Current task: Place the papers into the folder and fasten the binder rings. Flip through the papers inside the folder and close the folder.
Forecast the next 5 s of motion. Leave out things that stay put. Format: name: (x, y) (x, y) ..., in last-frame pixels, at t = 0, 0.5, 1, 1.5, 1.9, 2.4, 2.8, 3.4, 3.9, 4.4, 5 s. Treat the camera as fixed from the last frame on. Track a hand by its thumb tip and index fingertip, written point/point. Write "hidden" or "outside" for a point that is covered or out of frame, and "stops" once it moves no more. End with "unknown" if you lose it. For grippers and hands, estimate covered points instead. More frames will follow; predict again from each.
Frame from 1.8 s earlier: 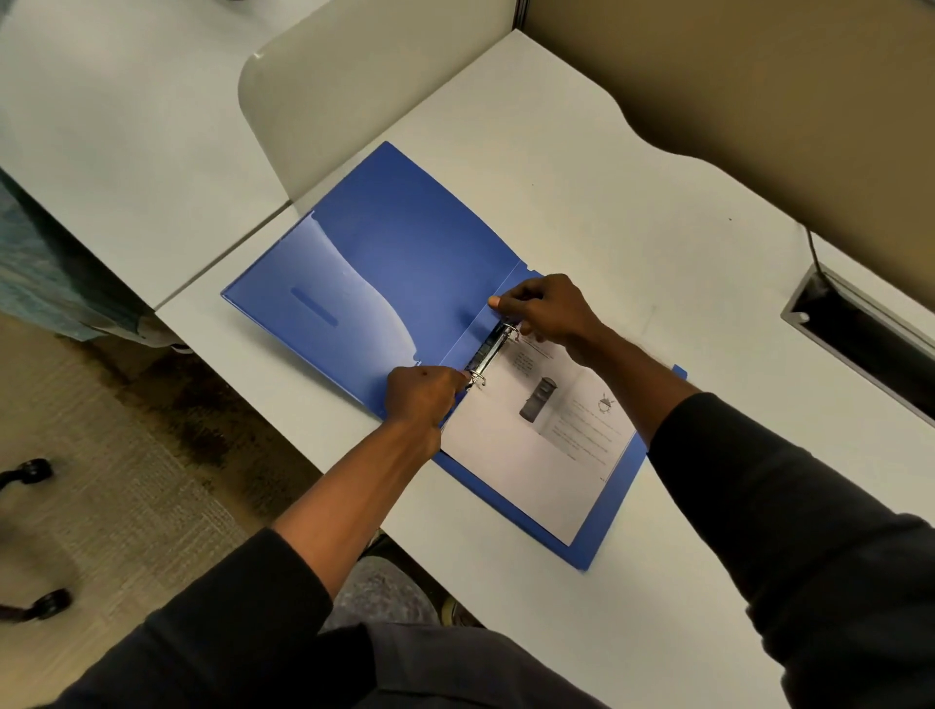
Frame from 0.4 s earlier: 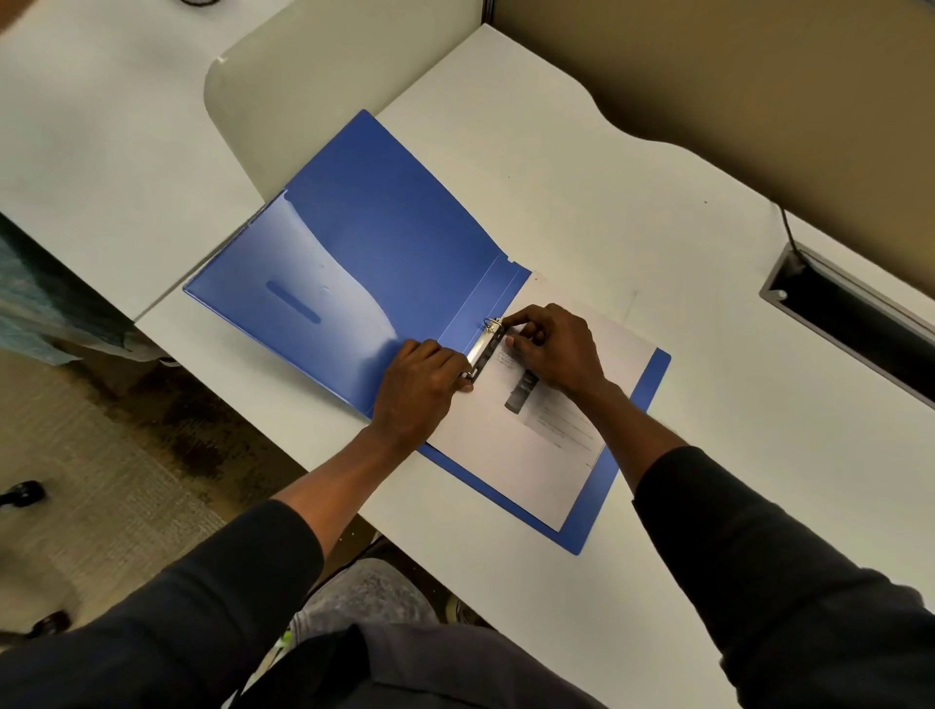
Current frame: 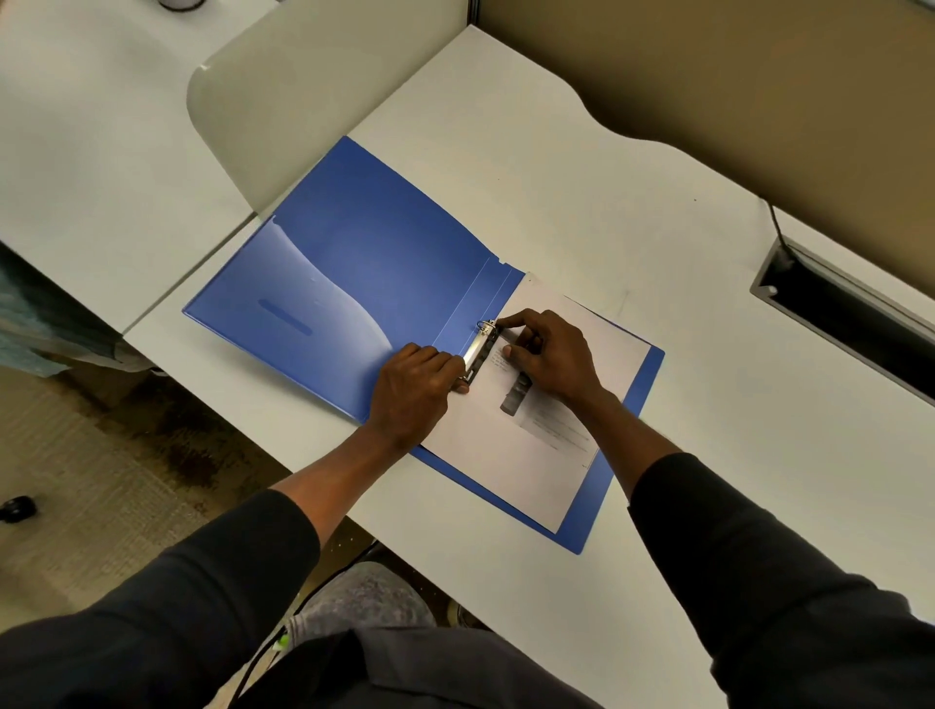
blue ring binder folder: (441, 348) (442, 349) (517, 404) (582, 459) (584, 479) (581, 472) (616, 501) stops
stack of printed papers: (536, 403) (536, 403) (631, 463) (694, 530) (700, 535) (713, 545) (740, 559) (658, 509) (665, 515) (701, 537) (661, 510)
left hand: (464, 372)/(451, 371) (472, 384)/(458, 378) (550, 452)/(544, 431) (602, 510)/(610, 491) (601, 512)/(619, 491) (616, 519)/(620, 487) (796, 506)/(704, 507) (628, 468)/(641, 380) (642, 476)/(647, 471) (717, 493)/(675, 500) (630, 467)/(652, 426)
right hand: (505, 347)/(502, 325) (506, 366)/(515, 331) (584, 484)/(621, 467) (685, 612)/(754, 648) (664, 619)/(720, 639) (651, 606)/(721, 594) (640, 611)/(704, 582) (710, 622)/(763, 654) (739, 639)/(769, 652) (665, 610)/(690, 613) (711, 632)/(753, 653)

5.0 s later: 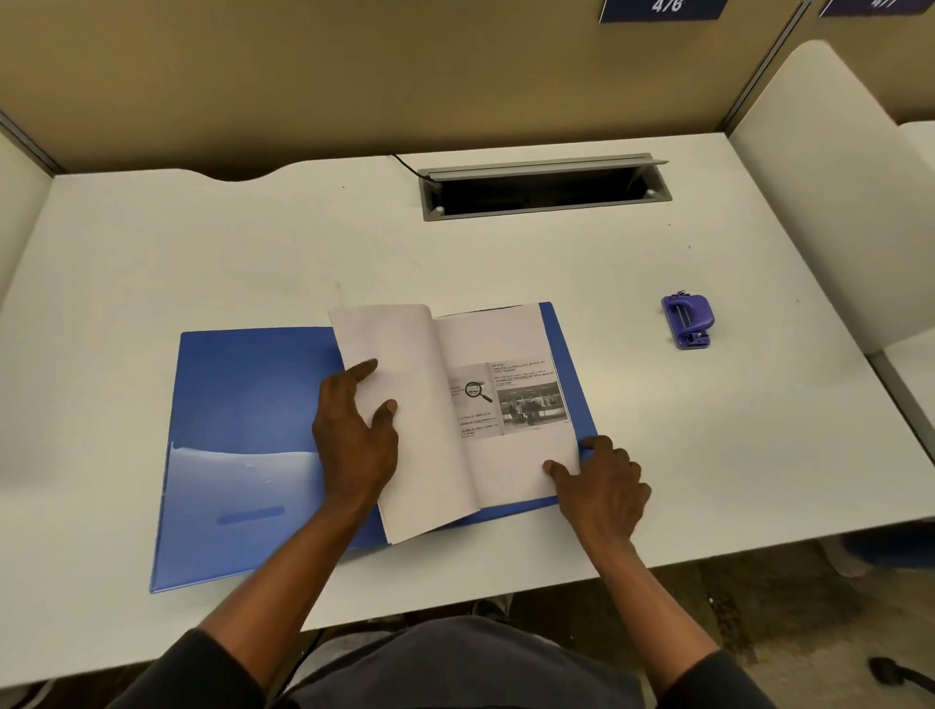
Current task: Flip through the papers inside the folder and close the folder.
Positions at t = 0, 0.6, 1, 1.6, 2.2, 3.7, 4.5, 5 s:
stack of printed papers: (453, 414) (460, 410) (453, 412) (448, 416) (399, 414) (465, 410) (464, 408) (497, 409)
left hand: (386, 406)/(373, 366) (412, 386)/(408, 391) (405, 389)/(392, 383) (373, 412)/(341, 376) (367, 393)/(369, 390) (412, 391)/(376, 381) (388, 382)/(359, 366) (382, 366)/(393, 381)
right hand: (550, 461)/(585, 449) (537, 450)/(547, 447) (429, 489)/(453, 460) (542, 445)/(566, 437) (373, 529)/(399, 482) (594, 435)/(588, 437) (610, 440)/(597, 441) (603, 443)/(600, 445)

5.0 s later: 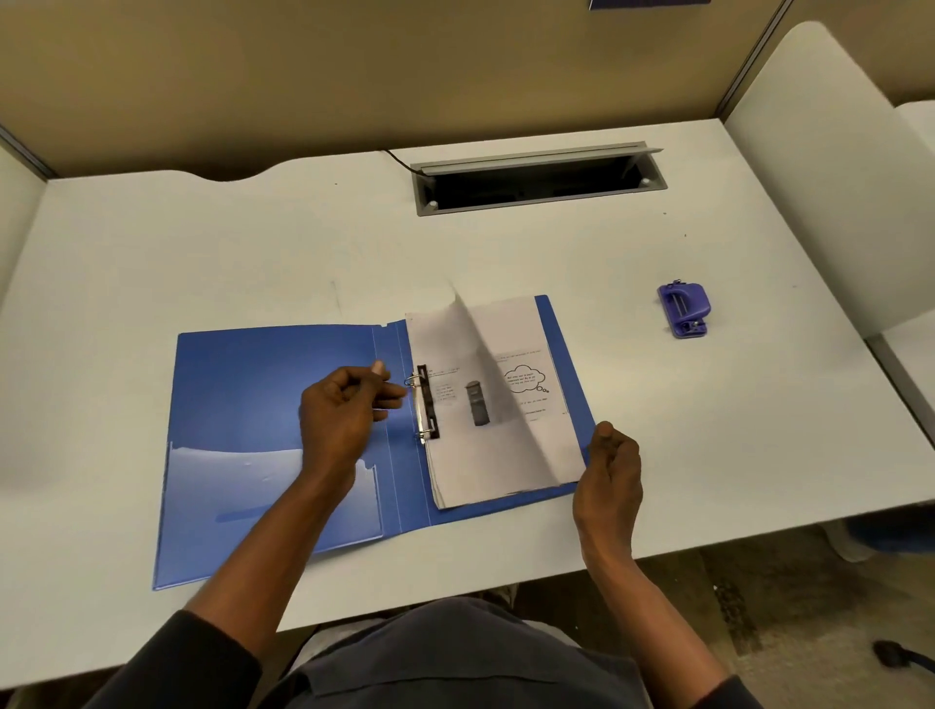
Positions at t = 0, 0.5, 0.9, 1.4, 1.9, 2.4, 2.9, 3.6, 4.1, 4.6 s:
blue ring binder folder: (383, 433) (383, 433) (381, 430) (461, 413) (498, 399) (486, 402) (407, 377) (264, 269) (238, 233) (236, 228)
left hand: (376, 362)/(388, 377) (232, 397)/(169, 409) (189, 356)/(178, 365) (315, 321)/(350, 338) (462, 484)/(430, 392) (464, 482)/(432, 388) (380, 461)/(353, 366) (234, 352)/(217, 275) (211, 310)/(197, 239) (255, 300)/(227, 236)
right hand: (599, 434)/(596, 436) (563, 442)/(599, 423) (561, 446)/(590, 426) (583, 423)/(590, 421) (630, 406)/(603, 407) (545, 460)/(551, 425) (468, 443)/(473, 404) (329, 339)/(334, 299) (297, 293)/(307, 257) (320, 281)/(332, 241)

